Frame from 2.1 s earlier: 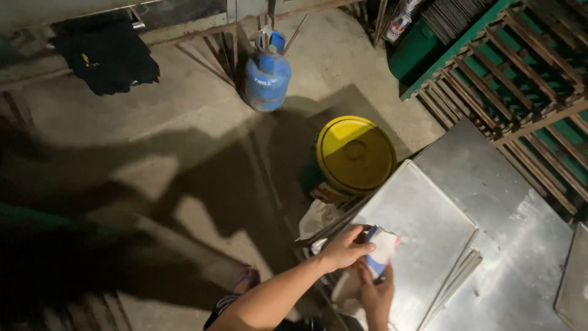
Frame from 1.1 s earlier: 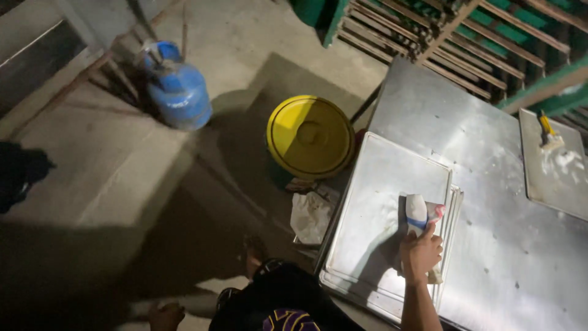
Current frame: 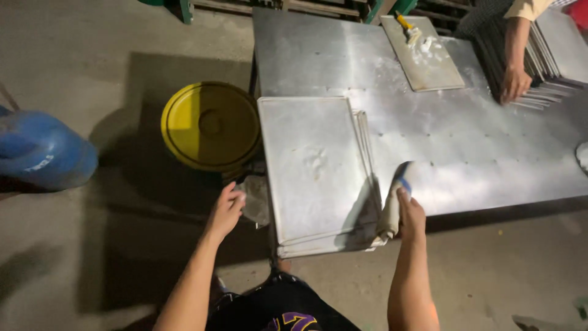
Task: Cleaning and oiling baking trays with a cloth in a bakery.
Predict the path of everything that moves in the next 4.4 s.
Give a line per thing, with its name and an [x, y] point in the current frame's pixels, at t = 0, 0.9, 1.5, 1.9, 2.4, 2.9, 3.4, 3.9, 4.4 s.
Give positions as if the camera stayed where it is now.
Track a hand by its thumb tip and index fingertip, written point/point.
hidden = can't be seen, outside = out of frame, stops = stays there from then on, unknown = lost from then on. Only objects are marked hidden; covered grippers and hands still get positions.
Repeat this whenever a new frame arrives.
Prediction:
white cloth with red and blue print: [395, 207] [388, 204] [398, 150] [344, 188] [332, 222] [330, 203] [350, 116] [354, 112] [313, 214]
metal baking tray: [314, 170] [329, 162] [338, 164] [319, 167] [314, 162] [321, 164] [319, 167] [316, 171] [313, 165]
left hand: [243, 195]/[235, 183] [282, 185]/[278, 160] [317, 226]/[313, 224] [315, 233]/[321, 243] [311, 229]/[316, 241] [315, 234]/[313, 237] [313, 236]/[304, 238] [311, 231]/[302, 233] [307, 234]/[307, 230]
right hand: [404, 188]/[404, 196] [385, 200]/[391, 197] [395, 167]/[400, 146] [345, 200]/[339, 180] [332, 235]/[328, 213] [331, 213]/[325, 194] [342, 117]/[340, 105] [346, 115]/[350, 105] [314, 223]/[304, 208]

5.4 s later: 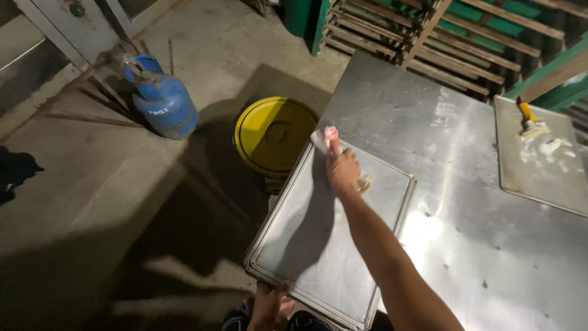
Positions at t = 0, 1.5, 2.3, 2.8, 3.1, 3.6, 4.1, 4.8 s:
white cloth with red and blue print: [336, 154] [285, 231] [291, 242] [399, 203] [406, 183] [415, 284] [518, 279] [322, 233]
metal baking tray: [331, 230] [328, 222] [332, 212] [334, 223] [331, 225] [345, 216] [384, 188] [318, 222]
left hand: [288, 280]/[272, 276] [282, 277]/[278, 275] [280, 279]/[276, 272] [285, 280]/[274, 269] [285, 284]/[266, 275] [339, 295]/[333, 253] [362, 259]/[373, 231] [290, 278]/[302, 268]
right hand: [328, 156]/[333, 142] [279, 241]/[270, 220] [287, 251]/[283, 227] [386, 204]/[395, 184] [407, 176]/[415, 169] [414, 280]/[416, 269] [505, 286]/[512, 262] [319, 249]/[314, 225]

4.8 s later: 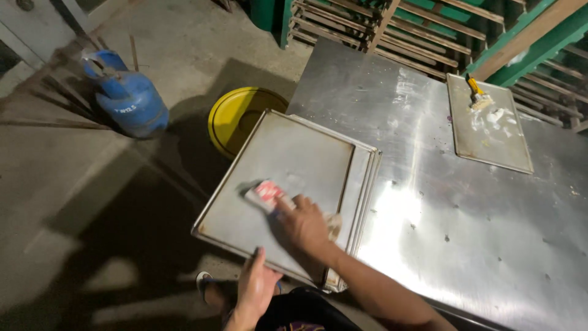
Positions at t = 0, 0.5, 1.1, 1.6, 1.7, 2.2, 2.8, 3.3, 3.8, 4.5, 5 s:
white cloth with red and blue print: [285, 204] [343, 165] [232, 201] [315, 146] [305, 160] [370, 209] [380, 314] outside outside [387, 235] [258, 235]
metal baking tray: [280, 195] [268, 217] [273, 215] [263, 211] [264, 211] [262, 165] [382, 209] [445, 257] [454, 257] [422, 234] [422, 234]
metal baking tray: [356, 188] [356, 188] [356, 188] [356, 188] [356, 188] [356, 188] [356, 188] [356, 188] [304, 200] [290, 208] [276, 201]
left hand: [258, 250]/[270, 240] [249, 268]/[253, 259] [255, 284]/[260, 274] [245, 269]/[248, 260] [244, 265]/[248, 256] [250, 225]/[252, 206] [356, 276]/[380, 258] [220, 238]/[216, 226] [234, 261]/[231, 263] [245, 254]/[240, 256] [246, 250]/[246, 248]
right hand: [282, 220]/[276, 198] [333, 171]/[337, 157] [230, 217]/[224, 203] [305, 148]/[309, 134] [296, 168]/[300, 152] [371, 200]/[370, 188] [410, 284]/[399, 281] outside outside [375, 241]/[388, 230] [247, 246]/[254, 220]

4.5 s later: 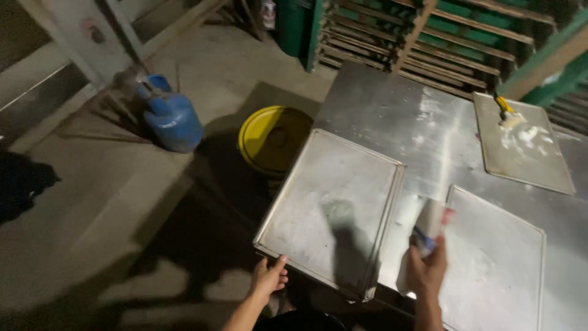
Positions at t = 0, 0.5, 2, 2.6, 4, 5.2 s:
white cloth with red and blue print: [425, 239] [298, 237] [392, 165] [340, 205] [305, 169] [375, 251]
metal baking tray: [329, 211] [307, 209] [326, 193] [332, 197] [323, 205] [318, 211]
left hand: [283, 257]/[278, 260] [283, 253]/[283, 252] [285, 259]/[280, 252] [286, 261]/[279, 252] [284, 257]/[282, 251] [290, 262]/[285, 250]
right hand: [413, 244]/[425, 234] [288, 247]/[295, 222] [383, 168]/[386, 153] [336, 215]/[336, 196] [299, 174]/[294, 158] [365, 245]/[367, 228]

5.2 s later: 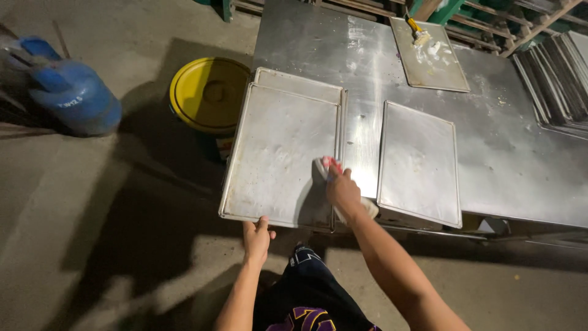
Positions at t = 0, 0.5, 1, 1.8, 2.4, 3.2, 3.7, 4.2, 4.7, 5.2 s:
white cloth with red and blue print: [340, 184] [353, 124] [321, 106] [233, 158] [364, 186] [360, 194] [275, 182] [326, 116] [231, 204] [278, 103]
metal baking tray: [283, 156] [287, 160] [274, 163] [289, 163] [297, 149] [262, 139] [274, 159] [271, 171] [275, 178] [272, 189]
left hand: [264, 217]/[257, 207] [265, 217]/[258, 208] [254, 224]/[244, 215] [263, 226]/[253, 220] [304, 218]/[292, 185] [257, 189]/[261, 198] [257, 212]/[270, 200] [266, 221]/[266, 214] [271, 239]/[268, 224] [262, 237]/[262, 230]
right hand: [330, 181]/[329, 166] [344, 124]/[345, 116] [315, 111]/[316, 93] [235, 166]/[221, 153] [359, 186]/[361, 169] [355, 194]/[372, 174] [276, 195]/[264, 175] [317, 122]/[316, 107] [240, 216]/[216, 205] [272, 106]/[266, 94]

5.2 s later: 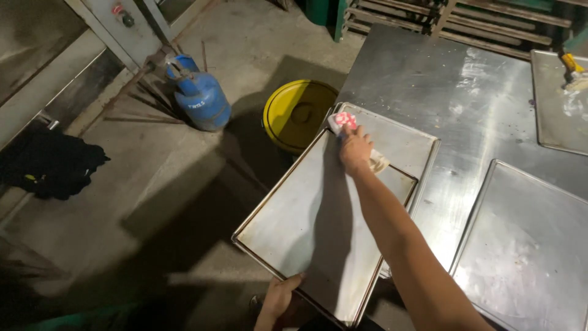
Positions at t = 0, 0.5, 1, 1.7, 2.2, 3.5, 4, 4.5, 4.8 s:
white cloth with red and blue print: [354, 138] [270, 237] [333, 151] [471, 231] [495, 303] outside outside outside outside
metal baking tray: [323, 225] [337, 204] [326, 223] [317, 204] [321, 151] [520, 286] [527, 254] stops
left hand: [299, 273]/[303, 265] [307, 265]/[312, 250] [304, 272]/[305, 264] [286, 239]/[279, 223] [308, 204]/[307, 207] [261, 267]/[264, 260] unknown
right hand: [347, 140]/[345, 126] [271, 255]/[250, 235] [329, 161]/[325, 144] [463, 230]/[474, 216] [513, 290]/[516, 278] outside outside outside [577, 301]/outside

